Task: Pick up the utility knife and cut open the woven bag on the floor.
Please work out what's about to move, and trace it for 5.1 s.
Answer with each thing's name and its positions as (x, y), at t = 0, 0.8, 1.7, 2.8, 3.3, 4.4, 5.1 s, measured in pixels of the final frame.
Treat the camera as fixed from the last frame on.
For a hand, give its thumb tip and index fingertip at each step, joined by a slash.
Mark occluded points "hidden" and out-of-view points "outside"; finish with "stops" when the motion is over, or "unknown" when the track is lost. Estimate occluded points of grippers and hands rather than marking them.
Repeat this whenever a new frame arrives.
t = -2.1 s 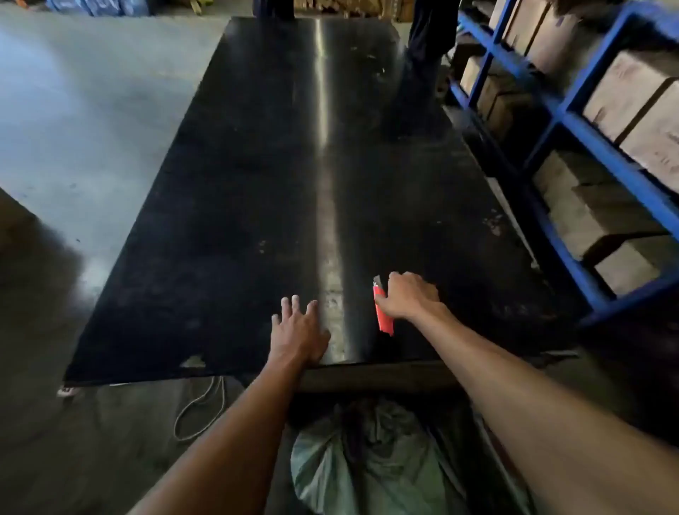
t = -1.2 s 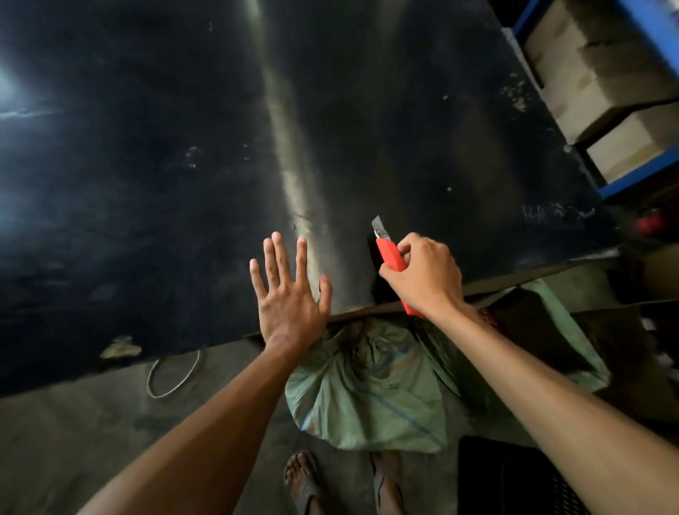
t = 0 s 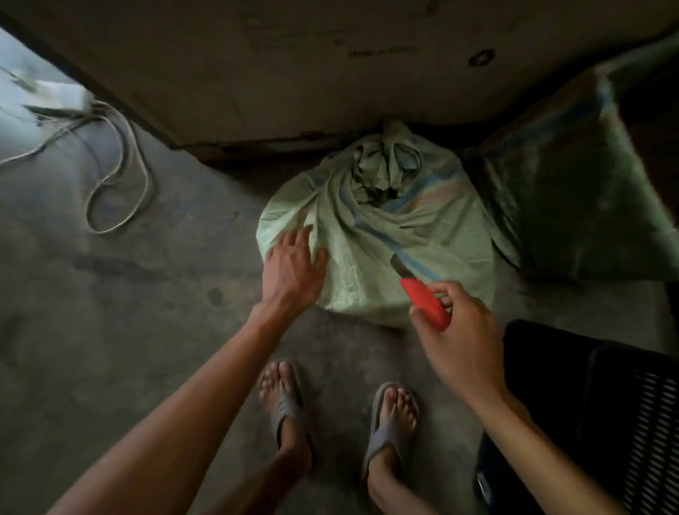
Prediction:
red utility knife: (425, 302) (451, 208) (445, 308) (386, 302) (383, 313) (396, 316) (393, 307)
green striped woven bag: (379, 228) (395, 257) (376, 302) (351, 294) (346, 313) (359, 314) (358, 317)
left hand: (322, 245)/(308, 226) (380, 182)/(373, 194) (381, 252)/(380, 203) (341, 186)/(339, 161) (341, 208)/(335, 203) (351, 202)/(348, 205) (342, 199)/(348, 211)
right hand: (411, 309)/(422, 293) (435, 213)/(445, 197) (427, 314)/(442, 297) (370, 311)/(380, 288) (374, 335)/(377, 305) (389, 339)/(389, 299) (384, 322)/(382, 293)

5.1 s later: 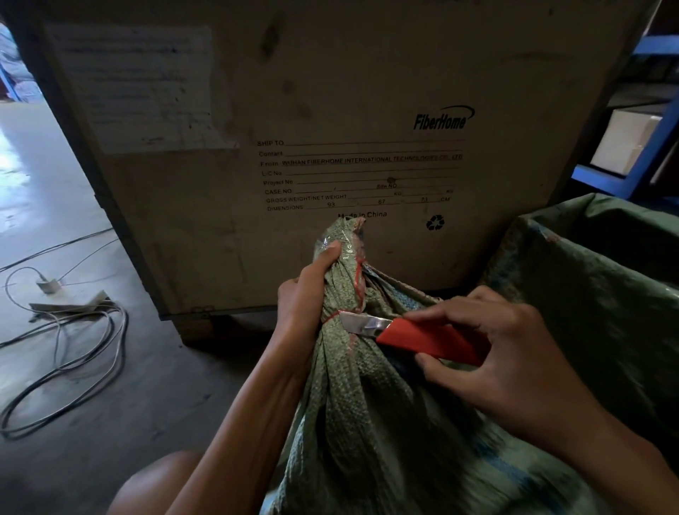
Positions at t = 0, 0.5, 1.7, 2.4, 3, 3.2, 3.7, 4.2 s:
red utility knife: (422, 338) (426, 336) (447, 283) (488, 232) (445, 264) (449, 263) (441, 267) (492, 260)
green striped woven bag: (377, 414) (373, 415) (379, 388) (406, 382) (383, 356) (391, 353) (389, 354) (382, 355)
left hand: (344, 243)/(349, 273) (361, 249)/(358, 273) (321, 262)/(341, 289) (415, 258)/(374, 282) (359, 237)/(377, 258) (369, 230)/(374, 254) (364, 254)/(371, 254) (346, 229)/(353, 248)
right hand: (417, 366)/(403, 321) (411, 367)/(404, 314) (412, 289)/(446, 264) (495, 245)/(474, 233) (458, 267)/(432, 280) (463, 265)/(436, 278) (445, 271)/(423, 267) (480, 261)/(467, 291)

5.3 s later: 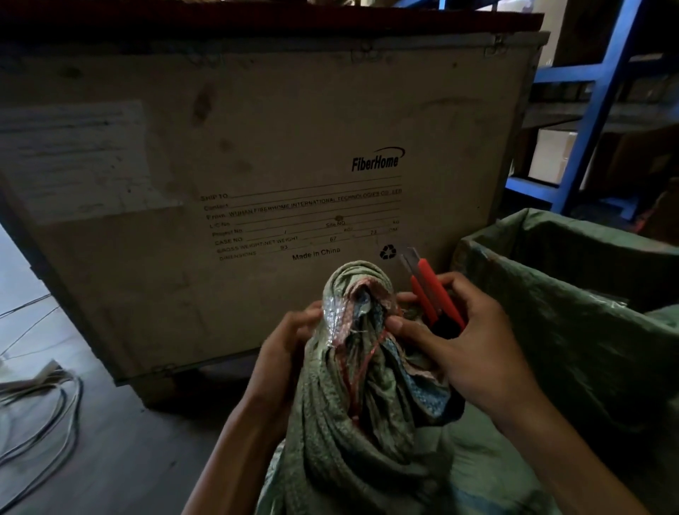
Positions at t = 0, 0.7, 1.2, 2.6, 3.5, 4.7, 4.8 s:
red utility knife: (435, 293) (430, 314) (370, 325) (342, 339) (336, 368) (411, 319) (407, 330)
green striped woven bag: (361, 414) (368, 455) (338, 459) (324, 422) (322, 431) (350, 445) (352, 447)
left hand: (333, 314)/(358, 320) (372, 355)/(375, 340) (330, 305)/(319, 308) (296, 296)/(289, 313) (287, 303)/(270, 324) (351, 364)/(337, 340) (336, 408)/(326, 341)
right hand: (390, 325)/(408, 294) (395, 324)/(410, 308) (316, 391)/(356, 323) (353, 348)/(349, 329) (348, 378)/(341, 363) (385, 352)/(381, 318) (383, 352)/(379, 324)

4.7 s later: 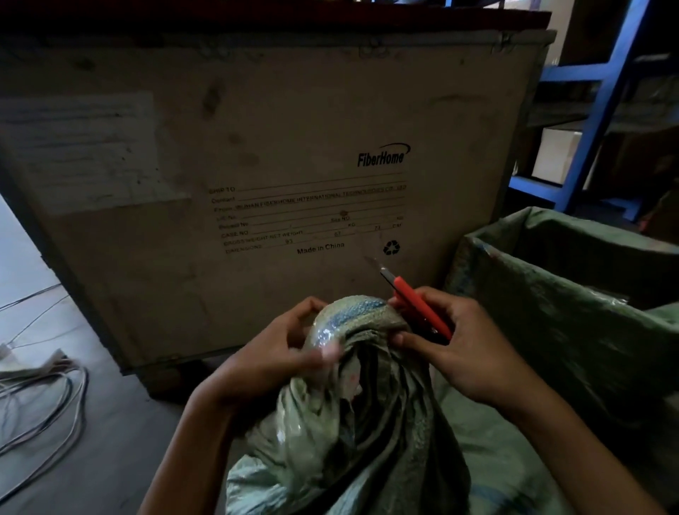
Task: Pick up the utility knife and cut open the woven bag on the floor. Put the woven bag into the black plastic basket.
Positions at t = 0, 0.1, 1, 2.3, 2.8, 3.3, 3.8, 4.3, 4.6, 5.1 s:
red utility knife: (419, 305) (415, 314) (403, 319) outside outside stops
green striped woven bag: (355, 430) (357, 432) (351, 398) (397, 430) (376, 420) (351, 412) (353, 391) (353, 401) (346, 420) (350, 272)
left hand: (358, 351)/(343, 330) (341, 395)/(332, 331) (308, 293)/(347, 307) (413, 311)/(408, 304) (400, 309)/(383, 298) (330, 299)/(335, 318) (264, 297)/(287, 312) (293, 343)/(264, 325) (282, 326)/(267, 316) (236, 126)/(213, 99)
right hand: (390, 341)/(386, 309) (388, 341)/(384, 314) (362, 338)/(373, 316) outside (504, 414)/(498, 406) (397, 321)/(392, 328) (456, 317)/(438, 317) (454, 354)/(463, 321) (436, 355)/(431, 347) (475, 186)/(499, 139)

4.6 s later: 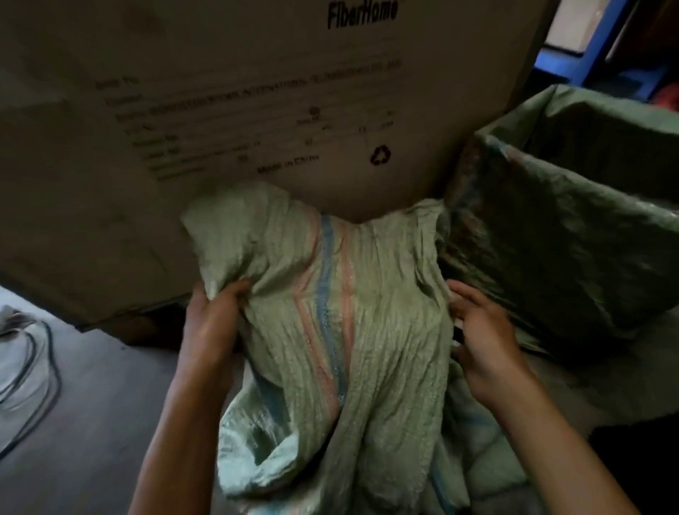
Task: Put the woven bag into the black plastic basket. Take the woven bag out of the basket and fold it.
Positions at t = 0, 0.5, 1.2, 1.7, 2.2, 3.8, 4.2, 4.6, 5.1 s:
green striped woven bag: (339, 356) (332, 215) hidden hidden hidden outside hidden hidden hidden
left hand: (250, 278)/(230, 264) outside unknown
right hand: (443, 294)/(436, 282) outside unknown

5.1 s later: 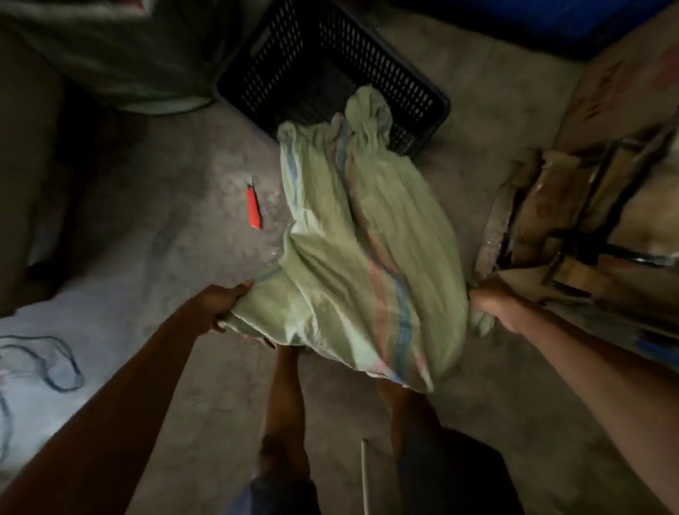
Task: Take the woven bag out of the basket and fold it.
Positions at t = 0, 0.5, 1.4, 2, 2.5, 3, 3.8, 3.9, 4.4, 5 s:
green striped woven bag: (355, 260) (349, 239) outside hidden hidden hidden hidden hidden hidden hidden
left hand: (251, 283)/(242, 308) (65, 223)/(82, 270) unknown
right hand: (458, 293)/(462, 294) (616, 250)/(597, 278) unknown

